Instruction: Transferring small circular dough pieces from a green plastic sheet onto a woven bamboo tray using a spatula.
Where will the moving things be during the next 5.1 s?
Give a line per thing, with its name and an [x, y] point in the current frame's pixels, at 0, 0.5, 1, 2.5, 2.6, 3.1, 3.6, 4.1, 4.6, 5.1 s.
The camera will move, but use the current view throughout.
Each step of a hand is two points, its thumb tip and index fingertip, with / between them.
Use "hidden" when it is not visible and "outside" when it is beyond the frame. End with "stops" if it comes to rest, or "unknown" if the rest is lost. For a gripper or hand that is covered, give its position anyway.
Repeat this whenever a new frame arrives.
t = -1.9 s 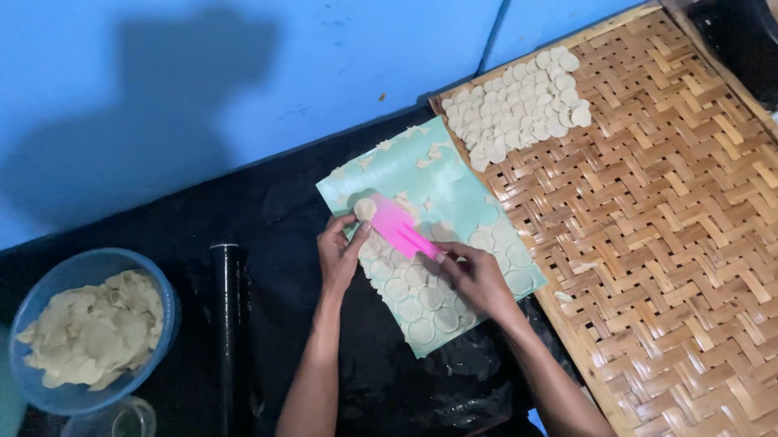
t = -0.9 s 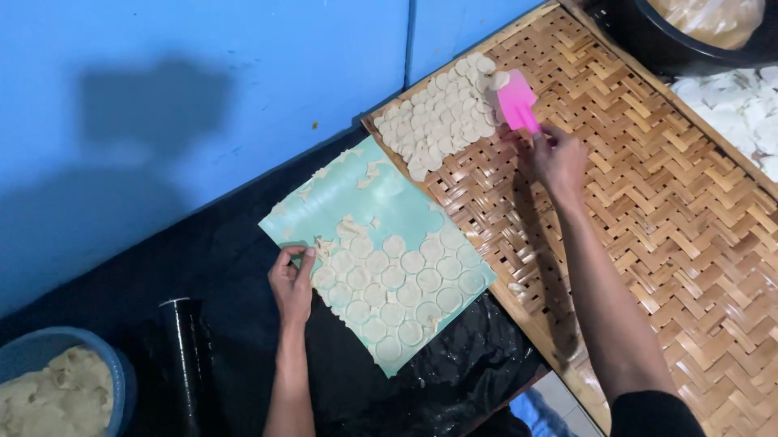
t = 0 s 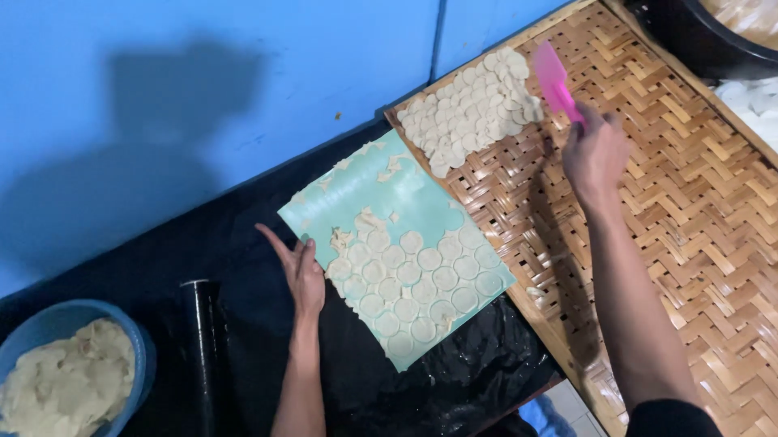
pink plastic spatula: [556, 85] [478, 245] [444, 258] [563, 89] [569, 85] [522, 204] [482, 240] [463, 226] [465, 222] [454, 213]
green plastic sheet: [396, 248] [396, 248] [396, 248] [396, 248] [396, 248] [406, 256] [363, 244] stops
round dough piece: [411, 242] [411, 242] [404, 240] [523, 94] stops
round dough piece: hidden hidden hidden [478, 235] [478, 235] [478, 235] [478, 235] [478, 235] [478, 235] [423, 190]
left hand: [309, 242]/[267, 223] [302, 240]/[310, 221] [302, 242]/[310, 222] [304, 238]/[312, 218] [304, 237]/[312, 217] [328, 253]/[333, 256] [310, 290]/[315, 271] stops
right hand: [578, 128]/[577, 107] [514, 275]/[514, 253] [482, 278]/[475, 261] [588, 117]/[580, 97] [590, 118]/[585, 98] [554, 246]/[555, 223] [515, 277]/[514, 254] [493, 256]/[493, 235] [489, 253]/[490, 233] [486, 247]/[483, 231]

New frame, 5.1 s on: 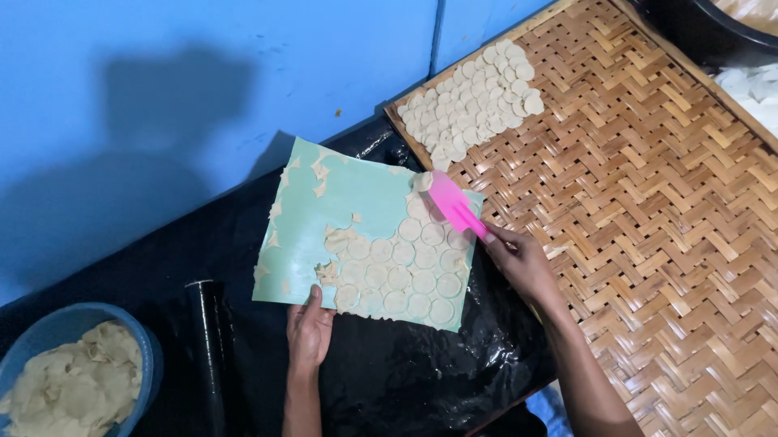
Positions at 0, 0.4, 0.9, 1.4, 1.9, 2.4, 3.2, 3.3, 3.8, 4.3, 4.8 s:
pink plastic spatula: [455, 205] [515, 153] [561, 93] [558, 83] [466, 217] [439, 207] [404, 207] [383, 219] [410, 215] [459, 211] [452, 212]
round dough piece: [423, 182] [500, 117] [540, 70] hidden hidden hidden hidden hidden hidden hidden hidden
right hand: [487, 239]/[484, 223] [538, 190]/[539, 173] [581, 115]/[583, 107] [582, 117]/[579, 100] [497, 240]/[496, 225] [469, 226]/[467, 211] [449, 230]/[444, 214] [434, 242]/[425, 225] [451, 244]/[444, 226] [495, 230]/[495, 216] [483, 234]/[481, 219]

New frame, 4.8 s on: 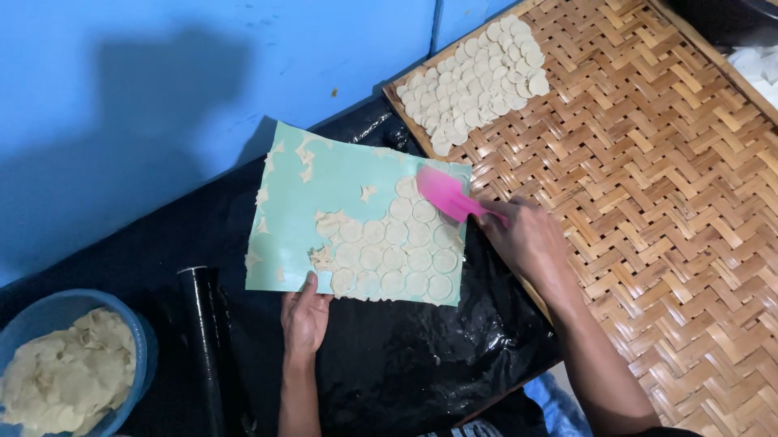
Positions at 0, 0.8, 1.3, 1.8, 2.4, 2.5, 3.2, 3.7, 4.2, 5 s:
pink plastic spatula: [451, 198] [440, 197] [339, 236] [325, 254] [319, 260] [319, 259] [383, 205] [389, 213] [406, 219] [463, 199]
round dough piece: [407, 187] [406, 184] [293, 219] [295, 249] [288, 252] [288, 249] [355, 187] [361, 197] [378, 201] [435, 176]
left hand: [312, 275]/[316, 254] [313, 273]/[318, 255] [301, 276]/[300, 254] [287, 261]/[279, 251] [292, 264]/[278, 253] [292, 264]/[280, 254] [291, 274]/[242, 269] [303, 275]/[296, 270] [296, 273]/[289, 279] [288, 275]/[267, 287]
right hand: [482, 221]/[480, 205] [478, 219]/[473, 209] [385, 265]/[373, 253] [367, 281]/[358, 264] [361, 286]/[351, 275] [361, 282]/[349, 276] [416, 245]/[411, 233] [426, 255]/[418, 244] [437, 254]/[426, 245] [495, 244]/[486, 229]

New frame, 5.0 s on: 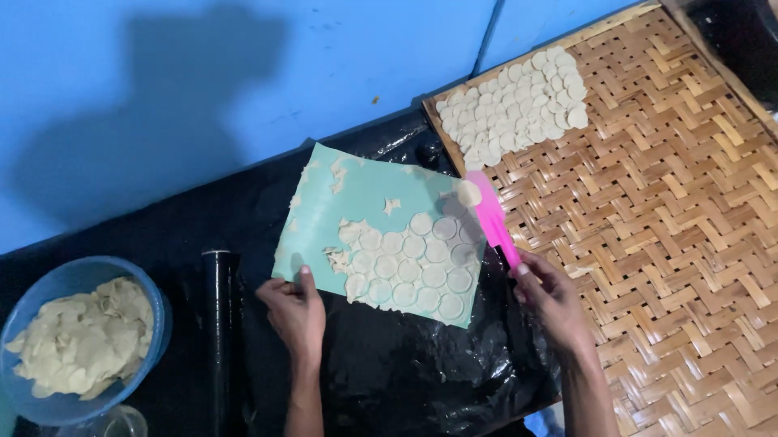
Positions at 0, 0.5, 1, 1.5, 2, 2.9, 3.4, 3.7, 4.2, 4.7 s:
pink plastic spatula: [491, 218] [611, 149] [616, 81] [607, 55] [627, 52] [521, 250] [524, 225] [608, 127] [613, 81] [629, 77]
green plastic sheet: [382, 234] [385, 231] [382, 227] [385, 228] [414, 222] [437, 222] stops
round dough piece: [468, 193] [595, 124] [599, 57] [589, 41] [590, 46] [590, 46] [590, 46] [590, 46] hidden hidden
round dough piece: [421, 223] [421, 223] [421, 223] [421, 223] [421, 223] [421, 223] [494, 190] [594, 89] [600, 51] [601, 52]
left hand: [307, 271]/[284, 279] [314, 271]/[284, 280] [322, 269]/[314, 248] [320, 266]/[325, 247] [337, 257]/[351, 236] [354, 245]/[375, 226] stops
right hand: [519, 268]/[510, 252] [619, 192]/[626, 183] [627, 119]/[632, 111] [615, 82]/[616, 78] [634, 103]/[645, 81] [558, 282]/[557, 265] [563, 263]/[555, 253] [626, 171]/[629, 161] [626, 107]/[633, 101] [640, 117]/[644, 100]

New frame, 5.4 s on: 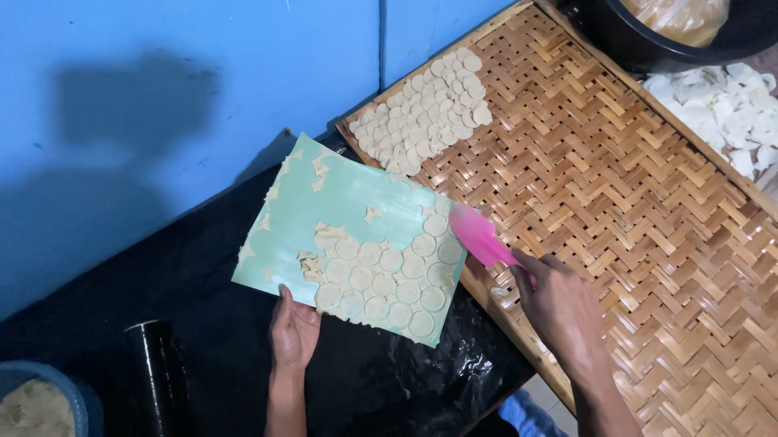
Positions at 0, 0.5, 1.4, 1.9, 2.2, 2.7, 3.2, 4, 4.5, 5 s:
pink plastic spatula: [484, 240] [481, 240] [498, 148] [504, 87] [512, 81] [489, 219] [508, 240] [488, 237] [494, 198] [518, 98]
green plastic sheet: [357, 242] [359, 243] [362, 241] [367, 243] [366, 240] [359, 236] [357, 237] [355, 240] [392, 233] [440, 242]
round dough piece: [435, 225] [435, 225] [470, 123] [483, 69] [484, 72] [484, 72] [484, 72] [484, 72] [484, 72] hidden
round dough piece: hidden hidden [463, 224] [463, 224] [463, 224] [463, 224] [463, 224] [452, 219] [464, 173] [493, 76]
left hand: [280, 286]/[303, 262] [282, 288]/[304, 266] [285, 283]/[307, 260] [287, 281]/[308, 260] [287, 279]/[309, 258] [282, 283]/[304, 259] [282, 287]/[302, 260] [284, 285]/[301, 258] [323, 282]/[343, 260] [381, 290]/[398, 285]
right hand: [514, 270]/[517, 252] [512, 268]/[512, 250] [524, 183]/[525, 171] [523, 106]/[524, 96] [534, 102]/[526, 85] [519, 247]/[522, 230] [539, 276]/[541, 260] [525, 271]/[521, 255] [527, 239]/[522, 227] [539, 130]/[539, 123]

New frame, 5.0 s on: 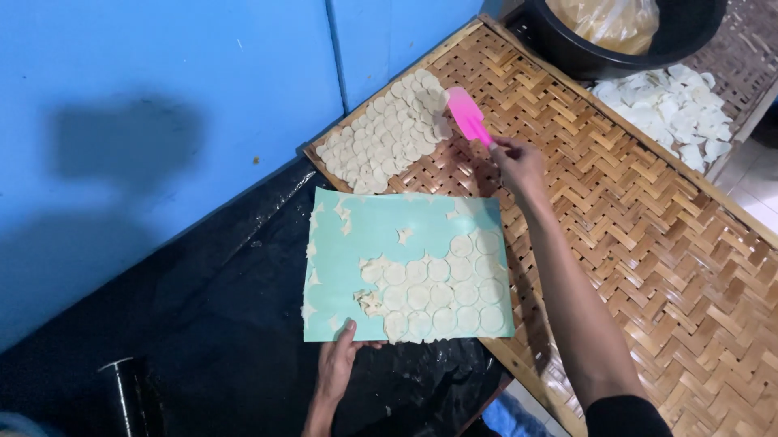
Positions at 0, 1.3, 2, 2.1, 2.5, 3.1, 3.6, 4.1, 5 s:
pink plastic spatula: [469, 119] [475, 231] [462, 231] [461, 231] [448, 229] [471, 119] [473, 112] [480, 208] [480, 219]
green plastic sheet: [407, 267] [384, 256] [384, 256] [384, 257] [383, 256] [389, 252] [388, 250] [387, 254] [383, 255]
round dough piece: [461, 245] [461, 245] [429, 219] [428, 218] [415, 212] [449, 99] stops
right hand: [492, 148]/[492, 141] [499, 254]/[502, 240] [489, 257]/[489, 242] [489, 256]/[488, 242] [478, 254]/[475, 243] [489, 144]/[493, 139] [487, 136]/[488, 118] [509, 236]/[508, 221] [511, 245]/[512, 233]

